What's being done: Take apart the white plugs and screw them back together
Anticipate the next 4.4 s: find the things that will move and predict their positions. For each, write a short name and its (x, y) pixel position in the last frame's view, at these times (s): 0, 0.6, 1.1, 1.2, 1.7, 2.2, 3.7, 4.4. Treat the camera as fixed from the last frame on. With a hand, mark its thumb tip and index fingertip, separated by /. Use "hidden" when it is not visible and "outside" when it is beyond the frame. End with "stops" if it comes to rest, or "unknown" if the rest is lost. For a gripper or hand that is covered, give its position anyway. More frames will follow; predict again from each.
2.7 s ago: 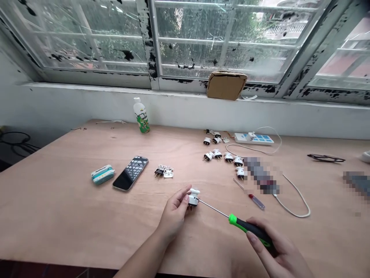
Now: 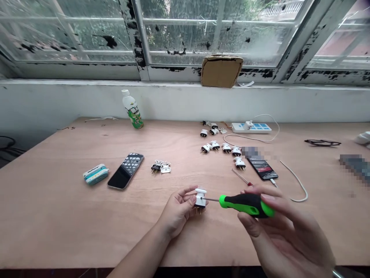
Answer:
green and black screwdriver: (238, 202) (233, 196) (233, 189) (230, 190) (234, 194) (235, 189) (234, 187) (235, 185)
right hand: (248, 215)/(261, 201) (236, 208)/(251, 186) (239, 201)/(256, 176) (235, 204)/(253, 178) (237, 206)/(260, 186) (245, 203)/(266, 177) (243, 198)/(255, 174) (242, 197)/(254, 168)

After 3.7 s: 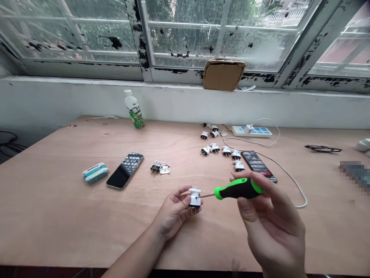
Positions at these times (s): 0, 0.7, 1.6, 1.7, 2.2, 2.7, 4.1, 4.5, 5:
green and black screwdriver: (232, 190) (233, 188) (231, 191) (230, 191) (230, 192) (231, 189) (245, 193) (301, 200) (271, 199)
right hand: (241, 201)/(254, 178) (240, 201)/(253, 172) (240, 205)/(256, 182) (240, 205)/(250, 178) (233, 206)/(254, 182) (240, 204)/(252, 175) (249, 202)/(280, 184) (306, 202)/(337, 213) (267, 197)/(271, 201)

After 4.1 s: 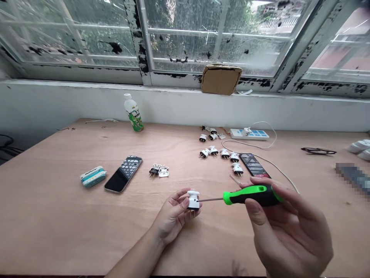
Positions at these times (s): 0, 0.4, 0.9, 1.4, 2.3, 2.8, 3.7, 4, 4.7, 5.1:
green and black screwdriver: (243, 196) (299, 202) (270, 202) (266, 204) stops
white plug with black base: (194, 202) (191, 198) (190, 197) (194, 204) (189, 204) (189, 203) (163, 191) (157, 191) (173, 202) (169, 201)
white plug cover: hidden hidden hidden hidden hidden hidden (183, 182) (174, 169) stops
left hand: (190, 199)/(190, 190) (188, 197)/(186, 188) (189, 198)/(185, 187) (192, 207)/(192, 191) (186, 205)/(187, 192) (188, 207)/(187, 194) (160, 190)/(160, 183) (155, 190)/(156, 182) (172, 198)/(178, 197) (171, 196)/(175, 196)
right hand: (248, 205)/(276, 187) (303, 204)/(333, 215) (265, 200)/(270, 203) (194, 216)/(196, 190) (191, 210)/(186, 195) (191, 210)/(183, 201) (183, 184)/(183, 181) (172, 171)/(175, 170) (173, 190)/(177, 193) (173, 191)/(174, 194)

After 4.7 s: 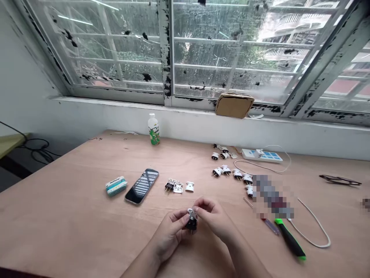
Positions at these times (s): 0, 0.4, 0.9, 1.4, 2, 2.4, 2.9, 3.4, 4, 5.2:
green and black screwdriver: (287, 236) (287, 236) (287, 236) (287, 236) (287, 236) (287, 236) (287, 236) (287, 236) (287, 236) (289, 227)
white plug with black base: (191, 220) (187, 218) (168, 203) (170, 209) (165, 206) (167, 205) (168, 206) (166, 203) (165, 203) hidden
white plug cover: (190, 186) (190, 186) (190, 186) (190, 186) (190, 186) (189, 187) (187, 192) (178, 203) (173, 203) hidden
left hand: (191, 215)/(196, 215) (189, 213)/(192, 213) (169, 198)/(171, 206) (167, 201)/(167, 210) (168, 208)/(169, 208) (170, 207)/(171, 201) (171, 210)/(174, 206) (170, 207)/(172, 203) (169, 207)/(171, 200) unknown
right hand: (192, 207)/(194, 211) (192, 208)/(191, 211) (182, 199)/(183, 203) (173, 196)/(175, 195) (171, 192)/(174, 197) (188, 192)/(184, 193) (190, 196)/(185, 193) (181, 209)/(176, 204) (179, 210)/(174, 206) (283, 240)/(276, 232)

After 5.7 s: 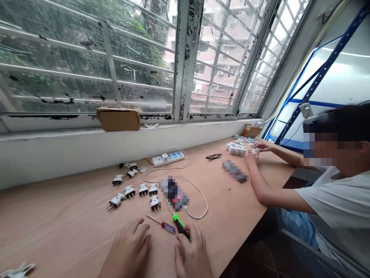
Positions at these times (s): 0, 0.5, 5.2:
white plug with black base: (155, 202) (155, 202) outside
left hand: (144, 235)/(149, 229) (150, 221)/(154, 223) outside
right hand: (179, 249)/(173, 234) (184, 250)/(179, 240) unknown

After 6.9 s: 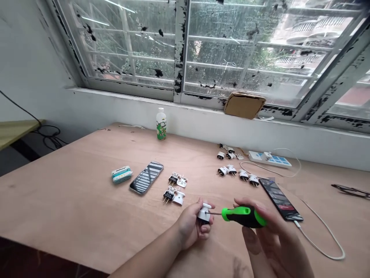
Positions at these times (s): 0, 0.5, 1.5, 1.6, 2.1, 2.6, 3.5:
green and black screwdriver: (238, 215) (234, 210) (232, 207) (232, 207) (230, 207) (232, 208) (238, 210)
right hand: (249, 228)/(255, 207) (244, 221)/(251, 201) (234, 215)/(249, 195) (235, 218)/(249, 194) (236, 220)/(241, 197) (234, 219)/(246, 197) (241, 220)/(258, 201)

